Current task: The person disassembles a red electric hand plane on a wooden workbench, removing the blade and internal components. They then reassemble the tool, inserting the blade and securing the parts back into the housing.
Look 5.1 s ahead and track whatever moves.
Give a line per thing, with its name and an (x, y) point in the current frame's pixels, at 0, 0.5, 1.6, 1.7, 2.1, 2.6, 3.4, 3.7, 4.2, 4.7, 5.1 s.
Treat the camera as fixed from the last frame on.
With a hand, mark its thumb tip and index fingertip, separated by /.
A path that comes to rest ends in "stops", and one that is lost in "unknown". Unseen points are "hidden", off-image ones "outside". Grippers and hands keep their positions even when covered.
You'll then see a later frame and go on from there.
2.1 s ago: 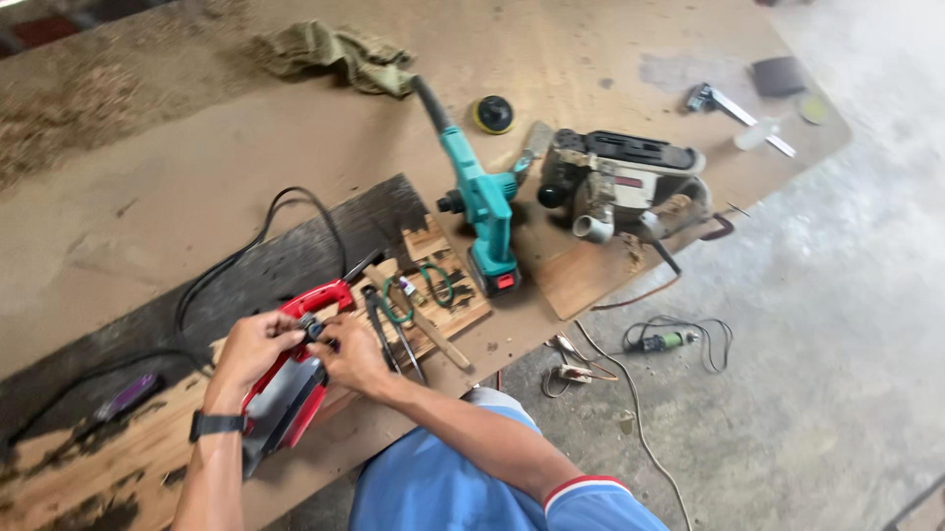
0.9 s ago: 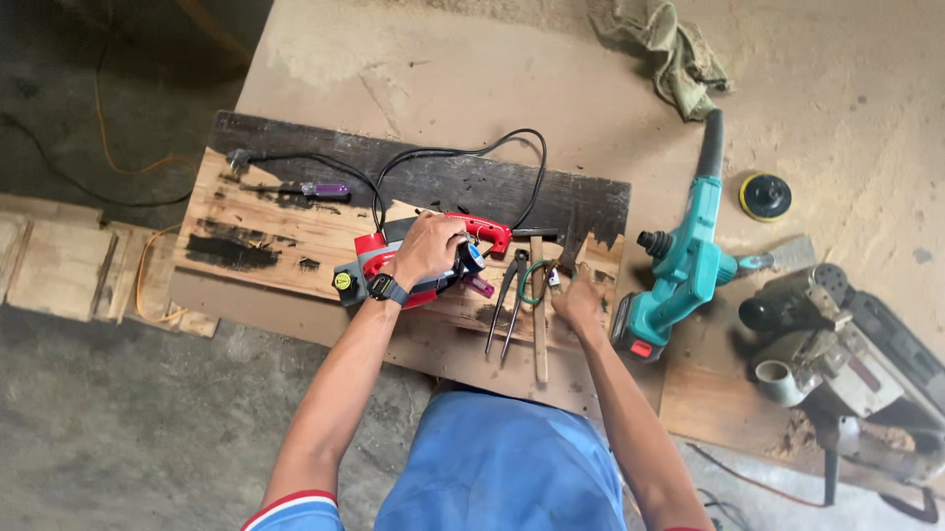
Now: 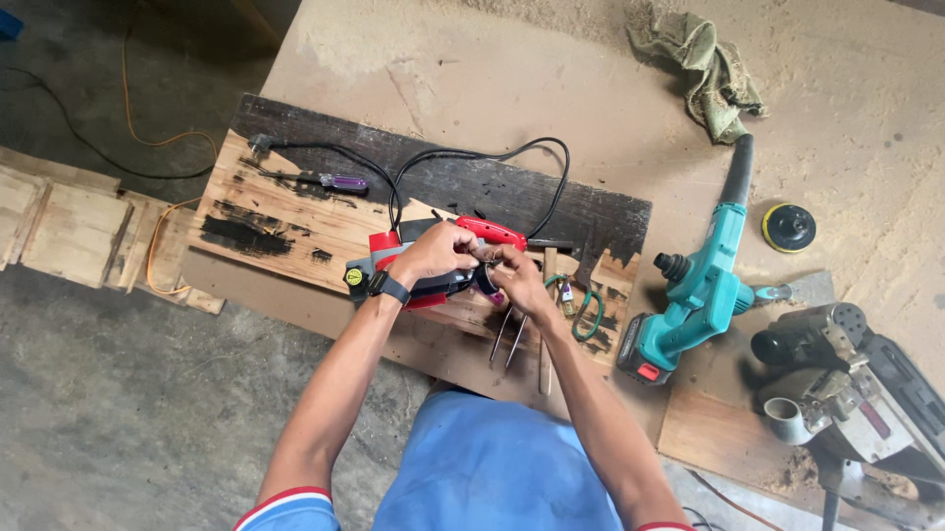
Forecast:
roll of black electrical tape: (486, 277) (479, 277) (482, 256) (488, 253) (492, 246) (497, 237) (484, 260) (489, 270) (489, 258) (463, 259) (468, 258)
left hand: (475, 265)/(477, 259) (472, 264)/(468, 260) (474, 250)/(478, 260) (490, 243)/(485, 257) (481, 247)/(481, 253) (488, 241)/(488, 239) (465, 268)/(471, 258) (476, 267)/(487, 241) (478, 258)/(477, 254) (457, 245)/(459, 247) (453, 237)/(459, 238)
right hand: (482, 273)/(480, 257) (473, 277)/(479, 257) (485, 270)/(482, 231) (481, 273)/(486, 237) (475, 265)/(475, 262) (488, 255)/(489, 248) (477, 252)/(481, 248) (492, 242)/(489, 241) (493, 244)/(489, 253) (460, 275)/(453, 266) (454, 273)/(454, 266)

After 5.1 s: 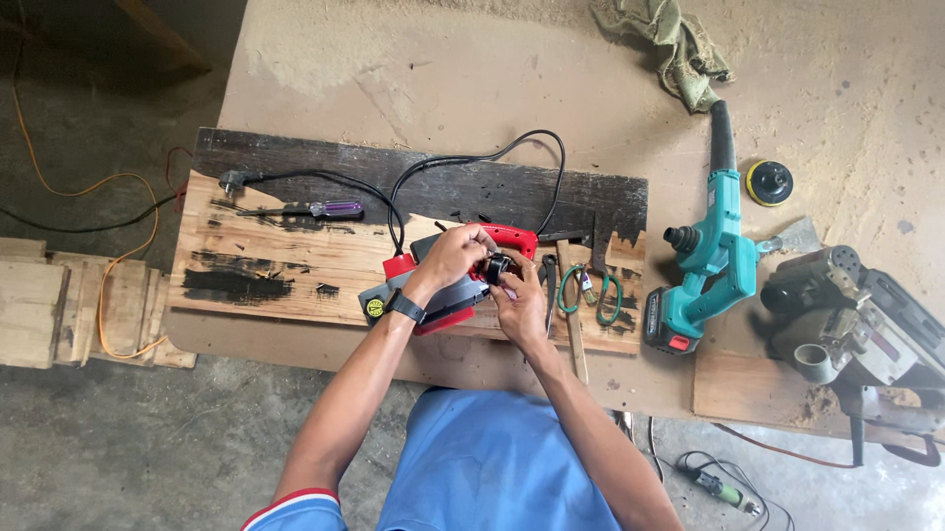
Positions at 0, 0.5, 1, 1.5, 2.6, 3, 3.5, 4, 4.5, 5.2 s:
roll of black electrical tape: (498, 268) (505, 264) (512, 241) (502, 252) (506, 268) (505, 260) (514, 242) (502, 280) (506, 272) (509, 282)
left hand: (487, 252)/(492, 252) (518, 261)/(505, 255) (514, 240)/(512, 236) (491, 274)/(497, 259) (511, 288)/(503, 253) (507, 275)/(522, 241) (514, 245)/(505, 225) (504, 290)/(492, 256) (511, 287)/(512, 251) (500, 245)/(500, 259)
right hand: (490, 287)/(489, 280) (498, 289)/(502, 279) (508, 263)/(514, 260) (511, 257)/(510, 263) (521, 259)/(518, 267) (521, 259)/(519, 260) (524, 258)/(522, 264) (517, 258)/(517, 263) (517, 265)/(513, 269) (524, 266)/(522, 269)

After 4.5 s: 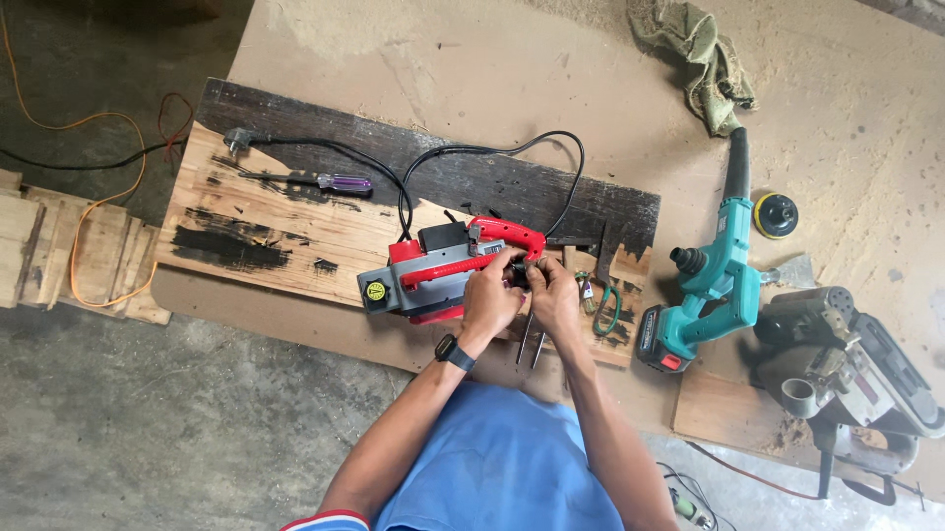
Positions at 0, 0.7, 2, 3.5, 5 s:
left hand: (520, 290)/(526, 254) (513, 246)/(510, 260) (536, 278)/(524, 247) (519, 293)/(523, 264) (515, 284)/(509, 265)
right hand: (529, 269)/(524, 273) (536, 271)/(534, 274) (532, 272)/(523, 282) (529, 274)/(535, 253) (525, 259)/(523, 273)

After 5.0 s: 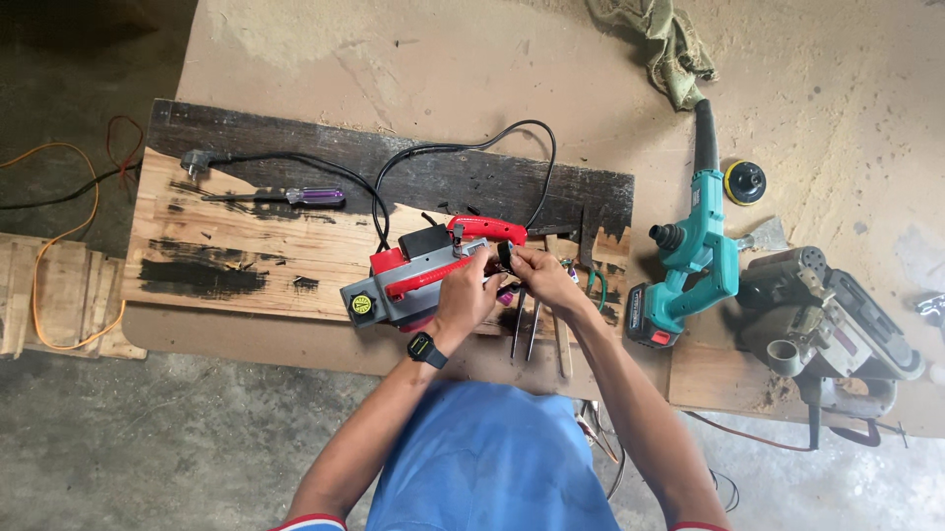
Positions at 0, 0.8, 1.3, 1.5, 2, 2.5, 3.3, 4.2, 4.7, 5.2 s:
roll of black electrical tape: (503, 257) (507, 249) (495, 251) (498, 272) (493, 265) (495, 289) hidden (316, 253) stops
left hand: (501, 280)/(493, 262) (521, 259)/(513, 254) (511, 260)/(509, 253) (504, 269)/(510, 257) (506, 269)/(512, 262) (505, 281)/(506, 281) (268, 277)/(260, 275) (510, 285)/(516, 248) (501, 281)/(508, 276) (505, 273)/(505, 279)
right hand: (508, 254)/(508, 268) (519, 271)/(511, 248) (507, 270)/(503, 265) (512, 272)/(508, 267) (507, 282)/(507, 280) (505, 266)/(498, 265) (516, 261)/(514, 249) (516, 267)/(513, 259) (513, 271)/(510, 266) (513, 275)/(511, 270)

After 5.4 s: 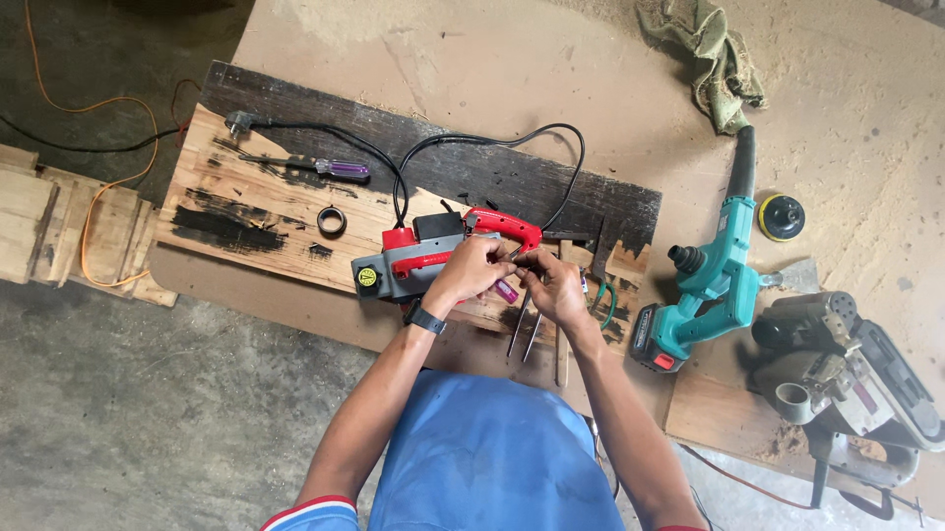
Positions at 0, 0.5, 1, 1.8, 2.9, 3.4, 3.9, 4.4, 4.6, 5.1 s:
left hand: (509, 268)/(506, 271) (508, 277)/(509, 270) (510, 274)/(498, 276) (509, 266)/(505, 271) (512, 256)/(509, 265) (496, 265)/(496, 258) (489, 255)/(488, 252) (496, 251)/(497, 243) (492, 245)/(488, 242) (491, 233)/(485, 237)
right hand: (517, 269)/(513, 262) (521, 271)/(516, 263) (522, 270)/(518, 259) (518, 265)/(517, 256) (521, 265)/(522, 255) (525, 258)/(525, 256) (534, 248)/(528, 247) (532, 240)/(527, 240) (521, 250)/(528, 245) (505, 258)/(500, 252)

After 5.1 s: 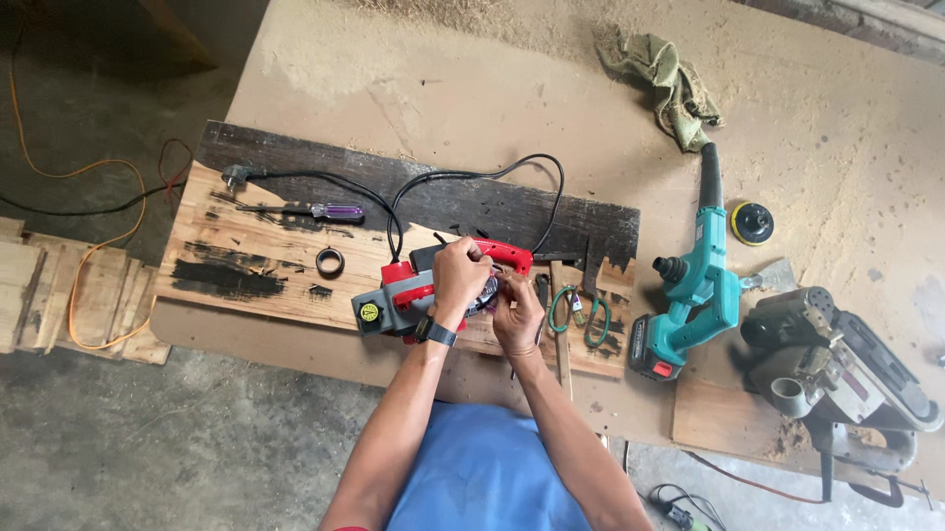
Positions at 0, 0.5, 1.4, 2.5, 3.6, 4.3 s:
left hand: (486, 258)/(481, 263) (483, 266)/(488, 263) (489, 269)/(490, 267) (490, 257)/(489, 264) (490, 263)/(493, 264) (498, 281)/(498, 267)
right hand: (502, 281)/(497, 275) (514, 269)/(513, 261) (507, 273)/(507, 261) (505, 277)/(508, 259) (507, 285)/(507, 273) (523, 278)/(521, 275)

